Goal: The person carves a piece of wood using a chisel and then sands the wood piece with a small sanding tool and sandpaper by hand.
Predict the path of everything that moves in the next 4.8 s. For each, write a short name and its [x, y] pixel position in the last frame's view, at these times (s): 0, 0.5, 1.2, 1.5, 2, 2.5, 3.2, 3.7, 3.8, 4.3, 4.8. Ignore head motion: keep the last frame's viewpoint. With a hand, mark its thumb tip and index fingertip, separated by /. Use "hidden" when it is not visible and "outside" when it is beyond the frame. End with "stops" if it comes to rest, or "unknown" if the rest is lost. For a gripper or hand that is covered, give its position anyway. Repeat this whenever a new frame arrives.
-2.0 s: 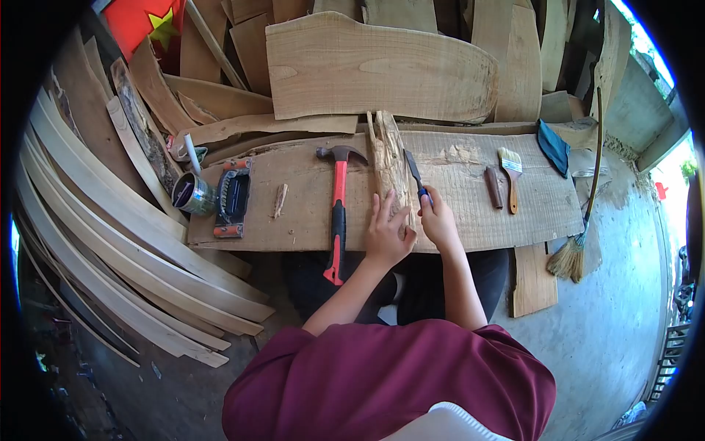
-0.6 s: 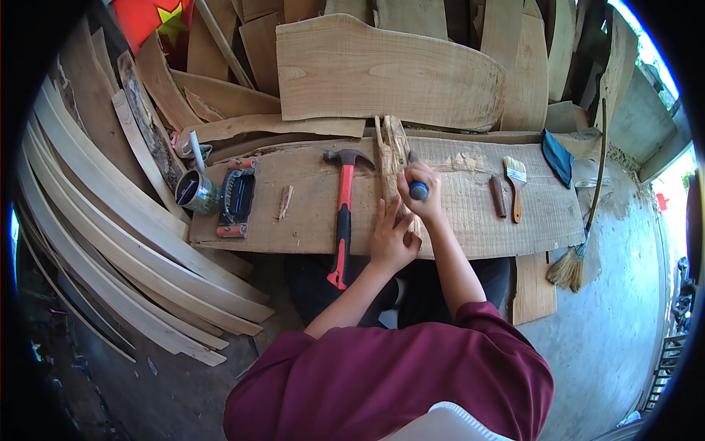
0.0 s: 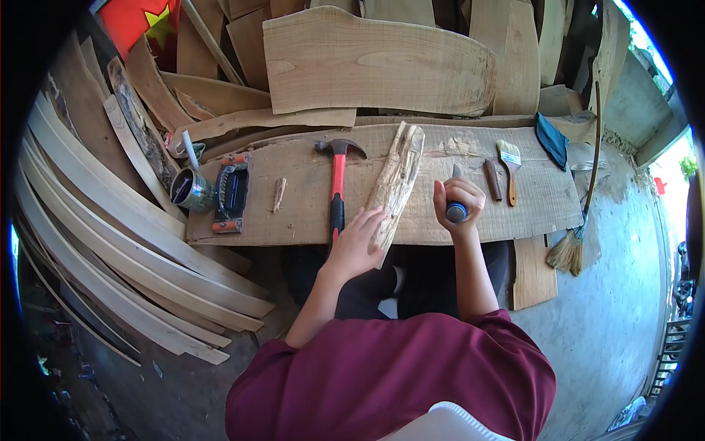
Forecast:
blue-handled chisel: [456, 193] [411, 187] [403, 182] [402, 192] [403, 194] [402, 192] [410, 178] [403, 180] [404, 173] stops
rough split piece of wood: [392, 192] [391, 184] [393, 174] [393, 178] [393, 176] [390, 174] [389, 175] [387, 172] stops
left hand: [381, 246]/[387, 211] [390, 242]/[379, 202] [392, 235]/[380, 196] [393, 236]/[377, 201] [394, 235]/[380, 196] [392, 229]/[379, 191] [392, 229]/[380, 193] [393, 228]/[381, 187] [394, 225]/[381, 184] stops
right hand: [437, 182]/[446, 202] [386, 189]/[401, 204] [374, 191]/[390, 202] [375, 213]/[389, 213] [379, 211]/[392, 214] [380, 216]/[389, 213] [386, 189]/[400, 199] [379, 195]/[393, 199] [382, 186]/[394, 194] [383, 192]/[396, 195] [385, 185]/[397, 188]

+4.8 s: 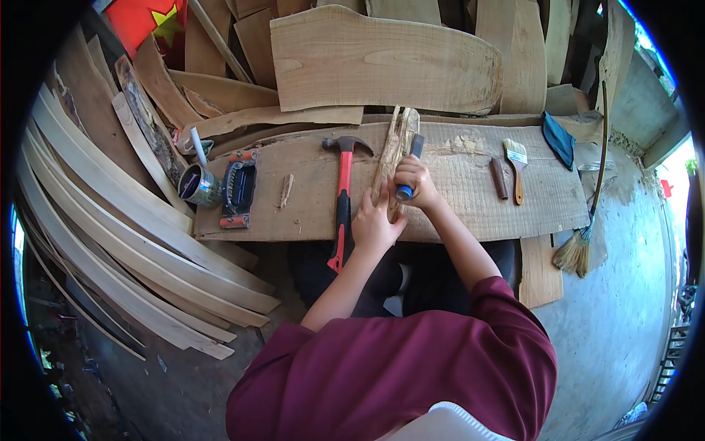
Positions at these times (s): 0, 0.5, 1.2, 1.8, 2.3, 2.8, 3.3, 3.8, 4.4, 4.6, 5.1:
blue-handled chisel: [412, 166] [429, 187] [424, 202] [407, 212] [380, 220] [367, 215] [370, 183] [369, 169] stops
rough split piece of wood: [391, 168] [397, 168] [406, 172] [406, 174] [401, 171] [401, 172] [404, 164] stops
left hand: [400, 217]/[384, 183] [402, 215]/[383, 183] [424, 236]/[415, 210] [418, 246]/[418, 228] [379, 245]/[371, 229] [369, 228]/[359, 222] [370, 197]/[362, 184] [370, 180]/[360, 172] [372, 183]/[364, 171] [369, 187]/[363, 175] [367, 181]/[362, 168]
right hand: [391, 182]/[403, 185] [404, 209]/[420, 213] [414, 229]/[418, 208] [405, 240]/[409, 205] [388, 243]/[383, 210] [384, 225]/[402, 185] [386, 210]/[403, 170] stops

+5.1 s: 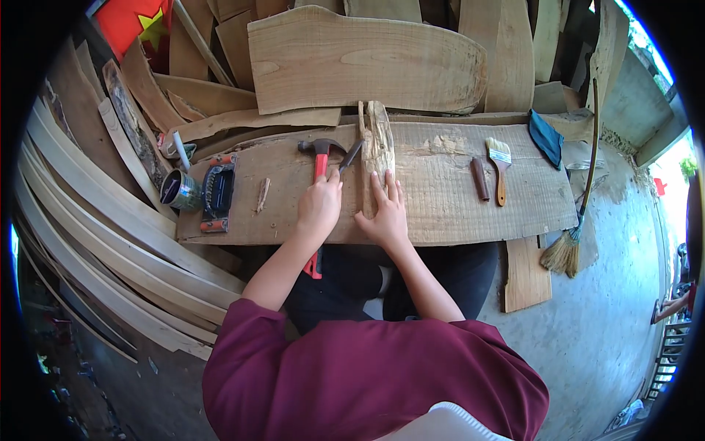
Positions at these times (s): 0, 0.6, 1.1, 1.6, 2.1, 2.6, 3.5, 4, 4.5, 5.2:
left hand: [339, 184]/[335, 171] [339, 187]/[333, 173] [336, 191]/[330, 177] [334, 199]/[328, 186] [334, 192]/[332, 175] [339, 182]/[338, 167] stops

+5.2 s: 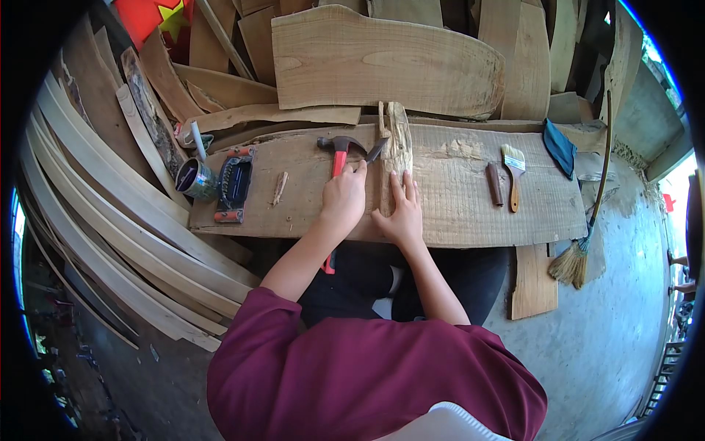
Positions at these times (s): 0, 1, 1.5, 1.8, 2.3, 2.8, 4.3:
blue-handled chisel: [363, 165] [360, 173] [372, 165] [372, 166] [368, 166] [369, 166] [286, 204]
left hand: [355, 183]/[360, 162] [363, 183]/[357, 177] [373, 177]/[372, 159] [372, 179]/[371, 163] [369, 180]/[366, 163] [366, 184]/[366, 164] [266, 171]/[269, 192]

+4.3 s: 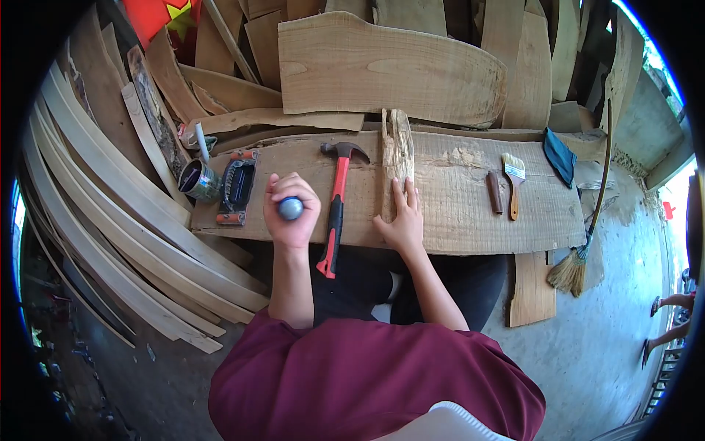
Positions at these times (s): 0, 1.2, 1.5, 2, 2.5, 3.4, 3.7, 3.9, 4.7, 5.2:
blue-handled chisel: [290, 207] [290, 209] [318, 223] [329, 238] [326, 236] [338, 233] [341, 242] [341, 246] [358, 238] [363, 244]
left hand: [271, 175]/[273, 195] [284, 193]/[286, 181] [316, 203]/[312, 206] [322, 220]/[318, 241] [314, 217]/[315, 226] [328, 214]/[331, 226] [333, 218]/[336, 233] [339, 217]/[336, 237] [338, 272]/[332, 287] [353, 222]/[353, 239]

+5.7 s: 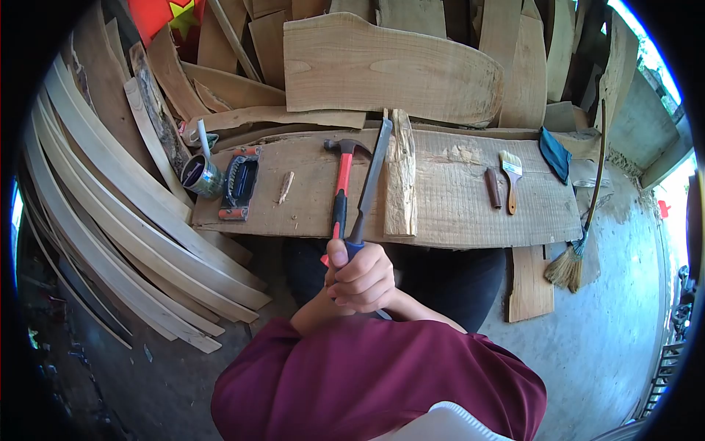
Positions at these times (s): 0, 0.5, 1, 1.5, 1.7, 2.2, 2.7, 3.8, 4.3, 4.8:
blue-handled chisel: [359, 226] [320, 261] [301, 295] [336, 209] [341, 206] [378, 236] stops
left hand: [333, 262]/[335, 283] [298, 292]/[318, 295] [290, 317]/[301, 313] [354, 223]/[356, 236] [360, 217]/[355, 221] [389, 247]/[388, 250] [386, 248]/[383, 251] [391, 251]/[389, 254] [388, 250]/[386, 252] [386, 251]/[383, 252]
right hand: [339, 250]/[345, 269] [332, 281]/[327, 276] [338, 314]/[330, 286] [353, 269]/[356, 242] [393, 221]/[391, 218] [582, 349]/[449, 419] [600, 283]/[505, 341] [571, 377]/[512, 418] [549, 421]/[516, 398] [552, 384]/[482, 360]

